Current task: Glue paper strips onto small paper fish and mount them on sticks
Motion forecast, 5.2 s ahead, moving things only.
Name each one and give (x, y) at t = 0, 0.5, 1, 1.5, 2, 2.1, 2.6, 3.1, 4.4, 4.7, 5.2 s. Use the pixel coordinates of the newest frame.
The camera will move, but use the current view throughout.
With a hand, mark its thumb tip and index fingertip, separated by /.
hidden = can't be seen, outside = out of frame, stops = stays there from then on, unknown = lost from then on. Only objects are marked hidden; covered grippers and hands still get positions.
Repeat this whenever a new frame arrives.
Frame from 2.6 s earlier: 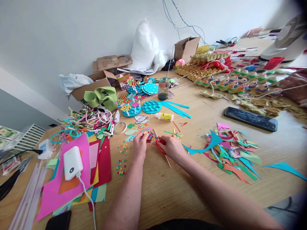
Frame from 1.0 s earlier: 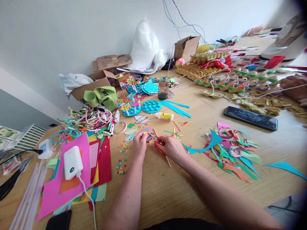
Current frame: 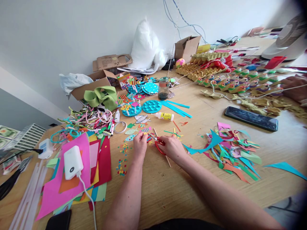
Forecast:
red-handled scissors: (158, 142) (163, 139) (176, 141) (184, 136) (187, 142) stops
rainbow-striped paper fish with yellow head: (148, 137) (147, 137) (148, 135) (145, 136) (148, 149) (148, 153) (151, 158) (153, 162) stops
left hand: (148, 134)/(148, 138) (147, 134)/(147, 136) (146, 133)/(147, 134) (140, 135)/(142, 135) (143, 150)/(146, 148) (143, 151)/(145, 150) (134, 156)/(135, 156) (138, 153)/(138, 155) (138, 155)/(141, 161) (137, 155)/(142, 160) (143, 156)/(142, 151)
right hand: (157, 142)/(162, 146) (159, 137)/(165, 143) (176, 141)/(179, 142) (188, 137)/(189, 138) (155, 148)/(155, 151) (151, 150)/(153, 152) (154, 155)/(161, 160) (165, 139)/(164, 138) (164, 140)/(163, 141) (160, 145)/(159, 148) (160, 157)/(156, 154)

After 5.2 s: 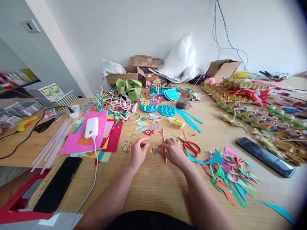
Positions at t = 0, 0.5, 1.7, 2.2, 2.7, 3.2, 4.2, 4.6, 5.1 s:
rainbow-striped paper fish with yellow head: (154, 151) (154, 151) (155, 150) (156, 148) (156, 146) (155, 146) (154, 148) (155, 146) (167, 127)
left hand: (148, 143)/(148, 140) (148, 146)/(149, 141) (150, 150)/(152, 142) (153, 150)/(154, 142) (154, 149)/(153, 141) (154, 149)/(153, 141) (151, 148)/(151, 141) (151, 146)/(150, 140) (148, 143)/(146, 138)
right hand: (161, 151)/(158, 148) (160, 151)/(159, 148) (160, 148)/(160, 148) (159, 144)/(160, 142) (158, 145)/(159, 141) (156, 147)/(156, 142) (157, 144)/(158, 142) (159, 142)/(160, 141) (170, 124)/(172, 125)

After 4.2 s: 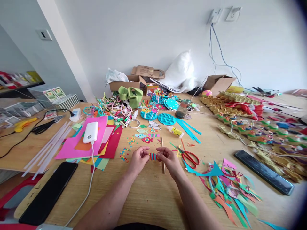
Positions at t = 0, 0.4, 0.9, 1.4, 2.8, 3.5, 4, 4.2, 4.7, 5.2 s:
rainbow-striped paper fish with yellow head: (153, 157) (154, 155) (167, 136) (165, 134) stops
right hand: (156, 153)/(157, 151) (158, 151)/(159, 150) (169, 133)/(171, 134) (167, 131)/(167, 131) (158, 129)/(155, 123) (172, 125)/(172, 123) (173, 133)/(174, 130) (175, 133)/(175, 130) (179, 133)/(179, 129) (176, 134)/(175, 130)

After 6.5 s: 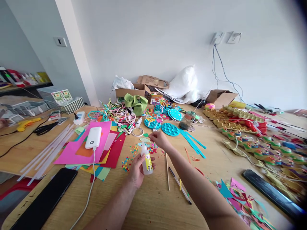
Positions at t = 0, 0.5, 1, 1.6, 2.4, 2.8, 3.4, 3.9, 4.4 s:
glue bottle with yellow label: (146, 160) (140, 153) (143, 151) (153, 161) (170, 168) (171, 169) (170, 170) stops
tiny white craft piece: hidden hidden hidden (175, 141) (183, 159) stops
left hand: (146, 154)/(148, 154) (147, 155)/(145, 153) (151, 159)/(145, 154) (151, 159)/(155, 164) (164, 173)/(161, 167) (164, 175)/(160, 165) (160, 172)/(160, 163) stops
right hand: (149, 136)/(149, 140) (139, 132)/(141, 129) (138, 131)/(139, 129) (174, 143)/(175, 143) (184, 163)/(184, 161) (185, 164)/(184, 161) (183, 164)/(182, 162) (180, 164)/(178, 162) (183, 164)/(182, 163)

